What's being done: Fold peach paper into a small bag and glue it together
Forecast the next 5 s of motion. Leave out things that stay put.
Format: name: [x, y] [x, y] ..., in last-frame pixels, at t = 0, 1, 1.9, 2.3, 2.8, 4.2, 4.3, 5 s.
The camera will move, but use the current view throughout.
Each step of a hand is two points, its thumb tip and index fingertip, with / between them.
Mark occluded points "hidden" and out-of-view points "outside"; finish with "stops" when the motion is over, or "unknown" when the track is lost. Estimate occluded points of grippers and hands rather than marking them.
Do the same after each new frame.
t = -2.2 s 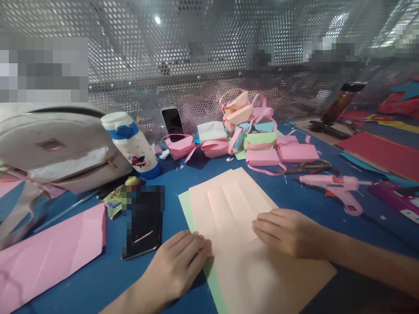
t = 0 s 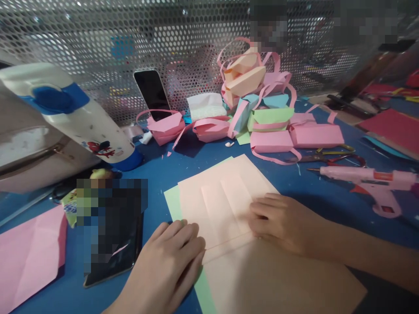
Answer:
left hand: [199, 249]/[200, 261] [210, 261]/[228, 239] unknown
right hand: [254, 228]/[260, 235] [257, 228]/[254, 232] [256, 227]/[254, 233] [246, 226]/[246, 225] [229, 233]/[232, 238] [244, 244]/[231, 237] [254, 248]/[233, 236] [251, 217]/[259, 223]

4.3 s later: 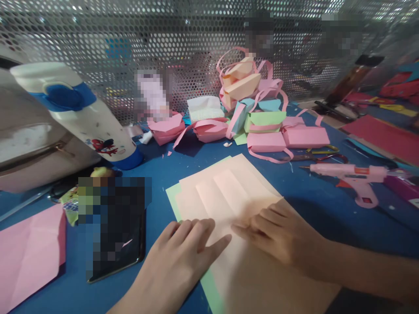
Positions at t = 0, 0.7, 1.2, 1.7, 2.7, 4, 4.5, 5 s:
left hand: [205, 242]/[228, 234] [207, 240]/[209, 237] [196, 239]/[225, 228] [193, 242]/[233, 230] [193, 243]/[230, 231] unknown
right hand: [254, 236]/[235, 227] [250, 209]/[258, 215] [245, 211]/[252, 212] [256, 244]/[240, 230] [294, 215]/[271, 202] [287, 229]/[269, 204] [263, 269]/[236, 231] [285, 226]/[263, 209]

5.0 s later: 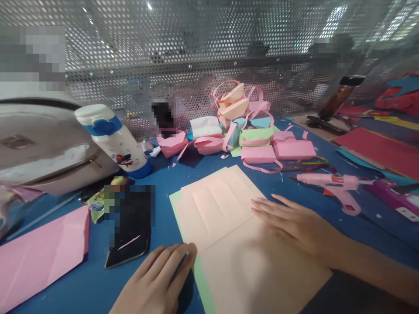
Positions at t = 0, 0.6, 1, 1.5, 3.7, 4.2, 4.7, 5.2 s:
right hand: [270, 229]/[251, 213] [230, 257]/[214, 244] [227, 250]/[213, 241] [227, 245]/[211, 238] [227, 252]/[213, 238] [227, 250]/[211, 238] [226, 248]/[209, 237] [228, 254]/[209, 241]

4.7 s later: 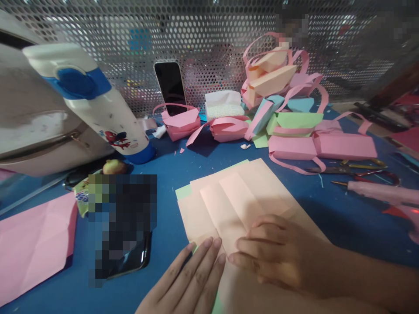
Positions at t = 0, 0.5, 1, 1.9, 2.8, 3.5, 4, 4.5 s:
left hand: [207, 302]/[226, 263] outside/[226, 262] outside/[227, 260] [210, 290]/[224, 252] [213, 297]/[224, 254] [220, 308]/[224, 252] [216, 301]/[225, 255] [208, 298]/[213, 252]
right hand: [255, 278]/[231, 260] [258, 290]/[230, 266] [254, 288]/[224, 267] [253, 289]/[228, 270] [256, 276]/[227, 256] [255, 277]/[229, 255] [255, 299]/[225, 268] [253, 291]/[225, 265]

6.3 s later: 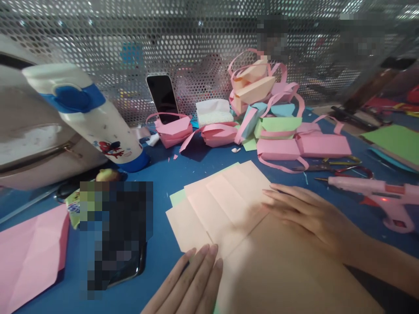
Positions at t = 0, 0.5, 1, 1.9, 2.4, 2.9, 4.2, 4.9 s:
creased peach paper: [218, 215] [222, 215] [223, 221] [219, 239] [216, 225] [215, 222] stops
right hand: [284, 220]/[261, 206] [287, 210]/[272, 198] [264, 224]/[256, 222] [274, 262]/[259, 260] [270, 258]/[256, 254] [246, 241]/[254, 236] [239, 226]/[248, 230] [240, 222]/[247, 226]

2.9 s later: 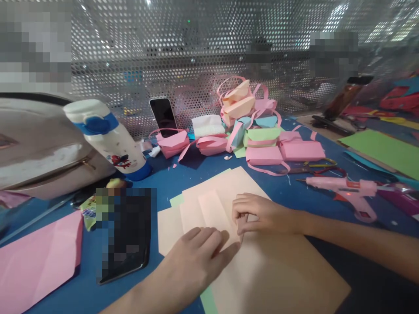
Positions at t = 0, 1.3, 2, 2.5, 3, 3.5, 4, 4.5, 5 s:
left hand: [222, 252]/[238, 241] [223, 254]/[240, 240] [220, 254]/[240, 239] [219, 254]/[239, 239] [223, 257]/[241, 242] [221, 261]/[241, 241] [221, 258]/[239, 244] [218, 258]/[239, 244] [237, 253]/[248, 238]
right hand: [233, 234]/[241, 229] [228, 222]/[236, 225] [229, 219]/[235, 222] [229, 221]/[236, 222] [229, 221]/[235, 223] [254, 231]/[237, 224] [260, 222]/[242, 217] [258, 236]/[240, 237] [263, 218]/[250, 219]

